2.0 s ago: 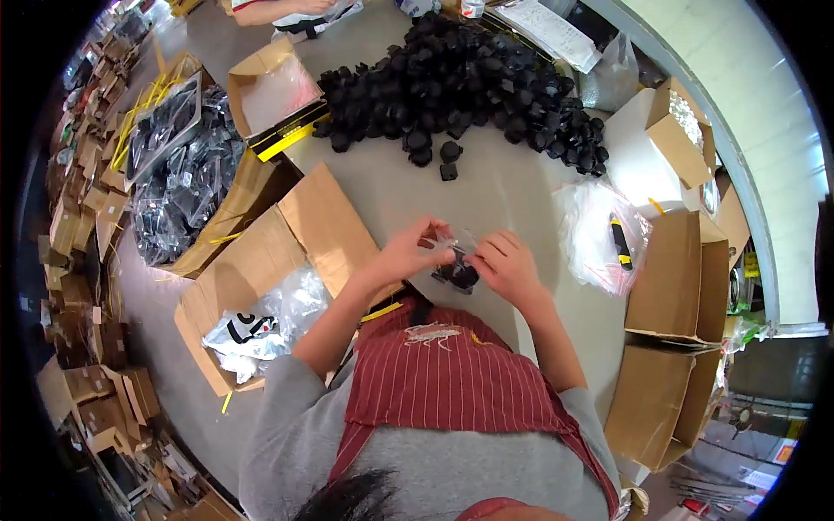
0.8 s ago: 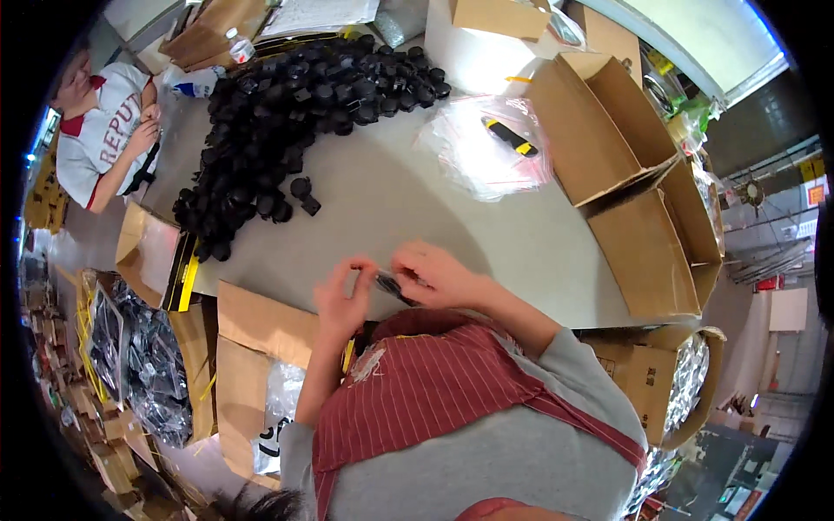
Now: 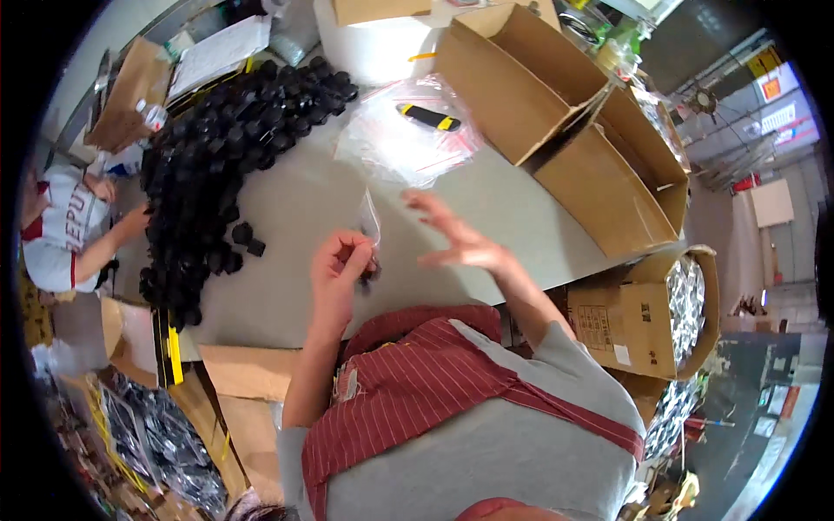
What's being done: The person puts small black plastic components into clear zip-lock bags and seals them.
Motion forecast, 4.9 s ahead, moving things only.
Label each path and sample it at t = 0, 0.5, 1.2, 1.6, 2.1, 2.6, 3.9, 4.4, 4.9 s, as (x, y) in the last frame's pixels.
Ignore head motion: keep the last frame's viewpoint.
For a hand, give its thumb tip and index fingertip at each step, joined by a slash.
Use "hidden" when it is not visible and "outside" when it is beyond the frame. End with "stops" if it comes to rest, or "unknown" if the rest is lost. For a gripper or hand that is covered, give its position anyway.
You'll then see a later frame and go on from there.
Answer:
clear zip-lock bag with black parts: (369, 241) (634, 147) hidden hidden hidden hidden hidden hidden hidden
clear zip-lock bag: hidden hidden (388, 162) (318, 244) (309, 278) (286, 320) (233, 316) (275, 305) (277, 307)
black plastic component: (248, 238) (248, 238) (248, 238) (248, 238) (248, 238) (248, 238) (252, 234) (303, 298) (307, 296)
left hand: (366, 249)/(368, 246) (319, 283)/(323, 279) (325, 290)/(323, 282) (323, 268)/(323, 247) (296, 291)/(290, 281) (300, 293)/(315, 301) (253, 320)/(246, 313) (302, 305)/(295, 297) (301, 305)/(298, 307)
right hand: (421, 253)/(408, 208) (662, 152)/(653, 140) (393, 175)/(397, 169) (341, 244)/(337, 235) (338, 259)/(342, 261) (310, 303)/(318, 308) (261, 242)/(241, 224) (316, 300)/(290, 283) (319, 300)/(312, 288)

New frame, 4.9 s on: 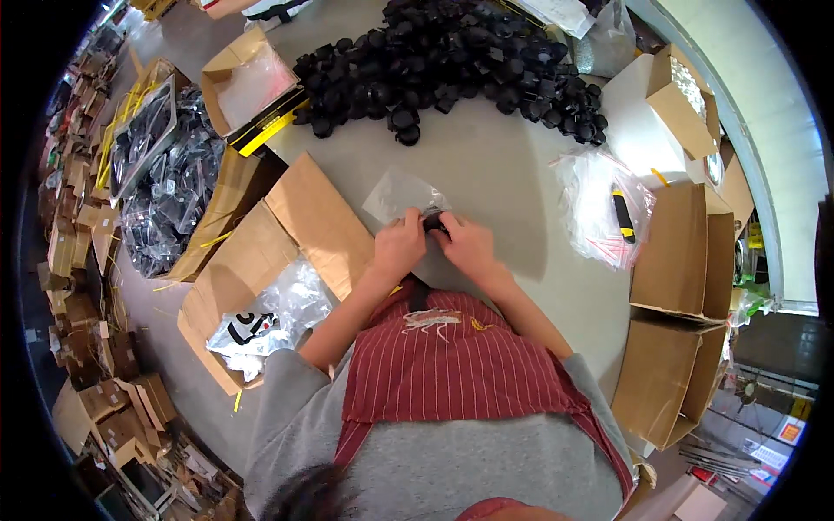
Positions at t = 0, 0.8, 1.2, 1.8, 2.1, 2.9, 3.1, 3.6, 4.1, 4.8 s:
clear zip-lock bag: (403, 201) (404, 186) (403, 183) (404, 186) (400, 201) (409, 193) (408, 185) (409, 178) (407, 174) (413, 184)
black plastic component: (434, 221) (429, 202) (424, 200) (413, 192) (409, 199) (412, 188) (408, 183) (408, 175) (401, 162) (396, 163)
left hand: (422, 222)/(417, 219) (428, 229)/(425, 221) (422, 227)/(418, 213) (426, 226)/(426, 212) (430, 239)/(430, 221) (425, 234)/(420, 207) (427, 225)/(422, 197) (428, 208)/(423, 198) (434, 211)/(429, 204) (412, 220)/(396, 203)
right hand: (436, 234)/(443, 220) (444, 220)/(442, 210) (438, 222)/(437, 207) (421, 219)/(428, 216) (420, 226)/(420, 226) (432, 234)/(419, 211) (421, 236)/(413, 209) (411, 231)/(406, 195) (408, 210)/(396, 181) (398, 135)/(398, 112)

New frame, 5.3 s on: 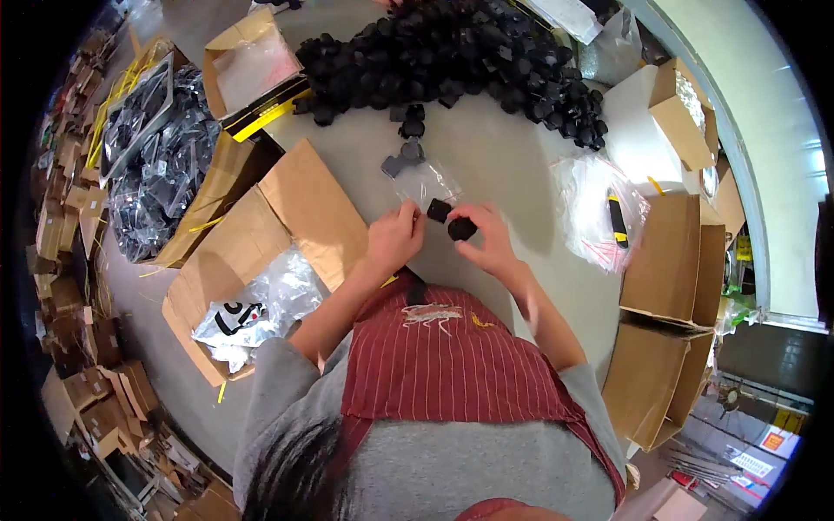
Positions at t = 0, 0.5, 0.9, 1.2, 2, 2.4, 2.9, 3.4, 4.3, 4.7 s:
clear zip-lock bag: (422, 180) (425, 185) (424, 184) (422, 187) (423, 235) (432, 240) (435, 243) (456, 258) (681, 378) hidden
black plastic component: (403, 159) (407, 168) (408, 170) (408, 170) (418, 247) hidden hidden hidden hidden hidden
black plastic component: (452, 220) (446, 211) (433, 200) (424, 195) hidden hidden hidden hidden hidden hidden
left hand: (422, 217)/(414, 213) (430, 228)/(424, 224) (432, 232)/(428, 226) (427, 231)/(424, 225) (412, 215)/(407, 210) (425, 229)/(424, 218) (431, 231)/(431, 225) (431, 224)/(432, 220) (412, 206)/(412, 199) (413, 221)/(412, 210)
right hand: (461, 242)/(456, 218) (445, 229)/(449, 206) (442, 224)/(445, 209) (436, 224)/(432, 213) (445, 243)/(451, 233) (449, 232)/(451, 227) (443, 239)/(445, 226) (481, 275)/(488, 270) (690, 287)/(693, 284) (625, 207)/(628, 195)

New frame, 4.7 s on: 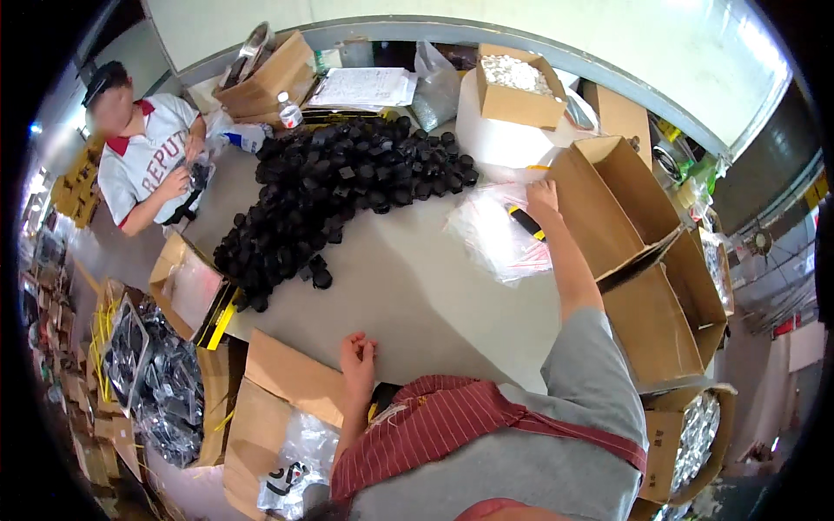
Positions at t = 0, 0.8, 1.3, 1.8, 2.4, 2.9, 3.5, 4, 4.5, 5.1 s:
clear zip-lock bag: hidden (486, 246) (378, 307) (367, 329) (386, 357) (339, 347) (273, 336) (294, 314) (323, 313) (340, 320)
black plastic component: (319, 274) (319, 274) (319, 274) (319, 274) (319, 274) (319, 274) (311, 273) (366, 298) (373, 315) (382, 318)
left hand: (367, 343)/(362, 335) (403, 310)/(402, 300) (373, 316)/(358, 306) (343, 330)/(333, 319) (375, 337)/(389, 347) (366, 345)/(358, 339) (286, 352)/(279, 352) (313, 337)/(310, 329) (347, 342)/(340, 325) (374, 341)/(360, 319)
right hand: (533, 201)/(529, 189) (495, 219)/(485, 247) (395, 306)/(392, 299) (400, 319)/(400, 319) (384, 345)/(392, 348) (368, 337)/(341, 328) (322, 296)/(315, 279) (393, 285)/(391, 274) (377, 329)/(378, 313) (382, 332)/(386, 315)

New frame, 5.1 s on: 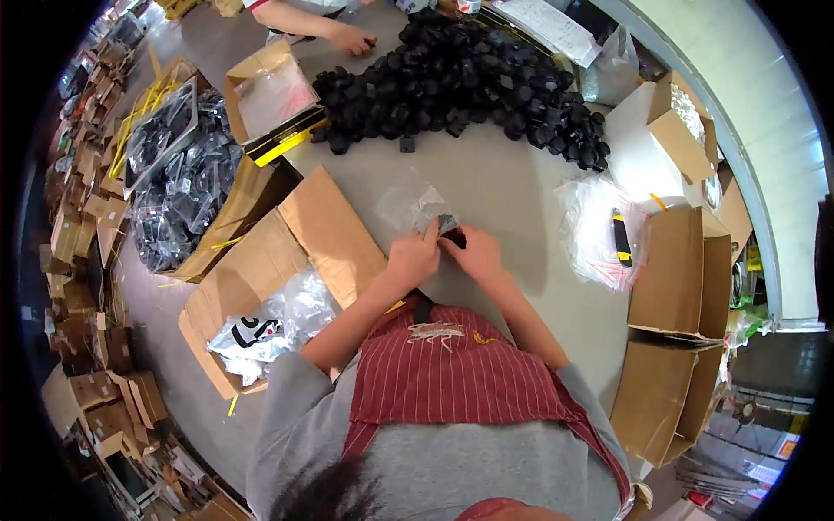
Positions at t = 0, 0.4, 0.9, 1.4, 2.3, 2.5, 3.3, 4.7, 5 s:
clear zip-lock bag: (414, 207) (421, 214) (395, 217) (405, 205) (417, 204) (416, 204) (404, 206) (426, 206) (426, 206)
black plastic component: (451, 231) (434, 222) (417, 227) (417, 213) (422, 206) (424, 208) (406, 206) (410, 190) (410, 190)
black plastic component: (407, 139) (407, 139) (407, 139) (407, 139) (407, 139) (407, 139) (407, 139) (417, 144) (483, 210)
left hand: (433, 246)/(434, 218) (435, 247)/(439, 216) (417, 253)/(427, 222) (422, 249)/(425, 221) (425, 238)/(423, 217) (419, 242)/(416, 223) (425, 239)/(419, 224) (427, 156)/(410, 161) (474, 235)/(462, 222)
right hand: (444, 243)/(457, 230) (451, 233)/(449, 231) (430, 251)/(429, 234) (417, 238)/(421, 233) (437, 268)/(429, 237) (436, 267)/(427, 239) (414, 253)/(406, 223) (484, 263)/(473, 251) (503, 218)/(487, 211)

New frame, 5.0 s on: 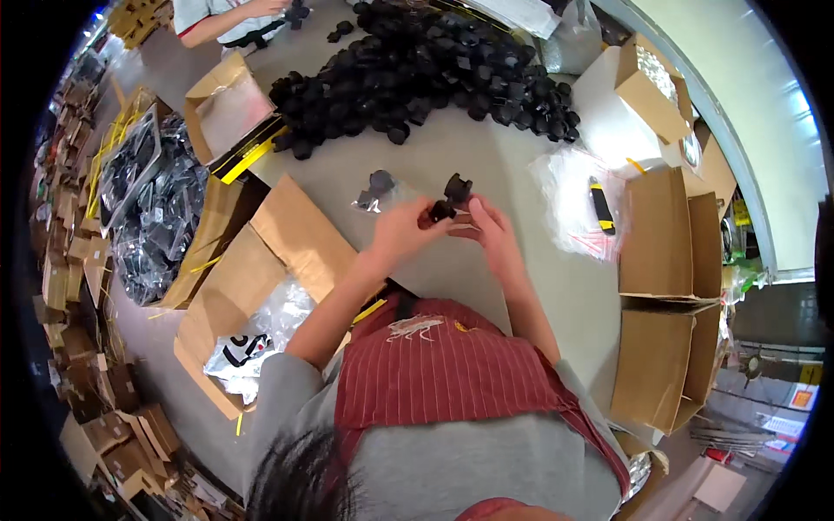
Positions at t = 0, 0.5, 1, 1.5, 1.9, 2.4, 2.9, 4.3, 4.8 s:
clear zip-lock bag: (388, 198) (388, 198) (388, 198) (388, 198) (392, 201) (387, 202) (398, 209) (438, 258) (455, 267)
black plastic component: (451, 198) (455, 242) (451, 239) (454, 267) (446, 240) (425, 228) (424, 224) hidden hidden
left hand: (448, 224)/(434, 212) (435, 256)/(433, 240) (436, 255)/(434, 249) (432, 250)/(440, 239) (417, 228)/(410, 225) (413, 237)/(409, 232) (417, 243)/(414, 236) (431, 252)/(431, 230) (433, 254)/(433, 246)
right hand: (475, 202)/(458, 197) (471, 239)/(463, 228) (464, 238)/(457, 231) (467, 255)/(452, 250) (456, 233)/(450, 227) (440, 229)/(430, 215) (438, 235)/(432, 218) (452, 252)/(457, 244) (469, 267)/(474, 263)

